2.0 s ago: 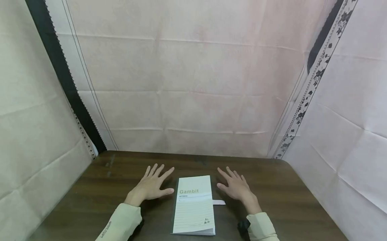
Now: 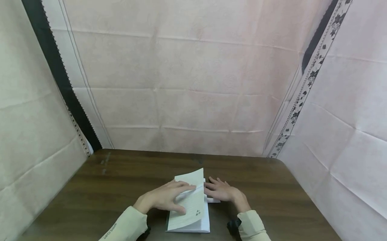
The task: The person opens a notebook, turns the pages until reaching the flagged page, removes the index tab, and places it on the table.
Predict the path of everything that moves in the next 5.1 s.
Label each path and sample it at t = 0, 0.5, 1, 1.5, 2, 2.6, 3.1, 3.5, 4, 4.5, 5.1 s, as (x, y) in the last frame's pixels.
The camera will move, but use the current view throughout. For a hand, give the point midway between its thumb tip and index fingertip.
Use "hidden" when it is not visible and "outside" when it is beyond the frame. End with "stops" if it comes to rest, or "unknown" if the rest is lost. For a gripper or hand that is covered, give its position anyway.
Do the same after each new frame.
white lined notebook: (189, 202) (189, 202) (189, 203) (188, 203) (187, 203) (181, 202) (174, 202) (169, 203) stops
left hand: (189, 199) (196, 202) (194, 197) (186, 190) (176, 181) (164, 180) (159, 174) (158, 179) (150, 182) (155, 198) (173, 202)

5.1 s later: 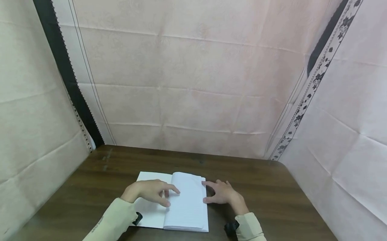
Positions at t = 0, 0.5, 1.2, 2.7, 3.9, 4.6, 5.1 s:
left hand: (172, 200) (181, 205) (191, 204) (176, 196) (151, 191) (141, 192) (140, 192)

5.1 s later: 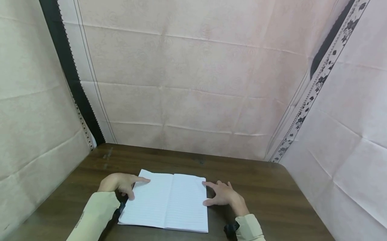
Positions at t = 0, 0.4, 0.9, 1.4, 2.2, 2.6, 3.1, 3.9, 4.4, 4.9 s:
left hand: (140, 191) (141, 190) (150, 193) (159, 197) (172, 200) (176, 204) (185, 210) (189, 216) stops

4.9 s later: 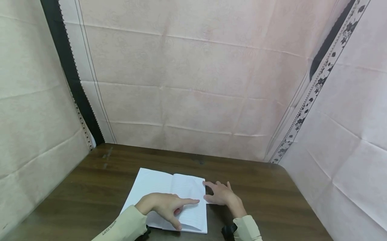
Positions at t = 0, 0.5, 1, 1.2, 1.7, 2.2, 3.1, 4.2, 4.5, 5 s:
left hand: (189, 215) (192, 211) (191, 203) (190, 201) (183, 202) (181, 203) (171, 197) (154, 192) (166, 195) (168, 205)

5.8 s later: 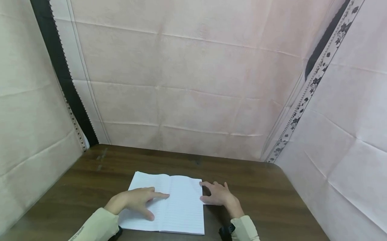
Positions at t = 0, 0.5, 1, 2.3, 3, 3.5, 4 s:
left hand: (160, 208) (174, 221) (180, 225) (180, 207) (178, 211) (183, 214) (185, 218)

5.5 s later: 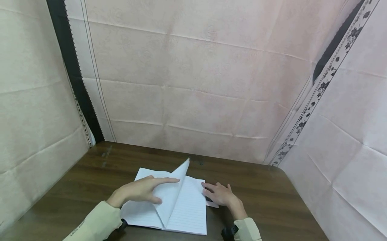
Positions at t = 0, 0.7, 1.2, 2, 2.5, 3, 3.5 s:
left hand: (168, 192) (152, 202) (147, 199) (161, 208) (172, 217) (180, 222) (180, 222)

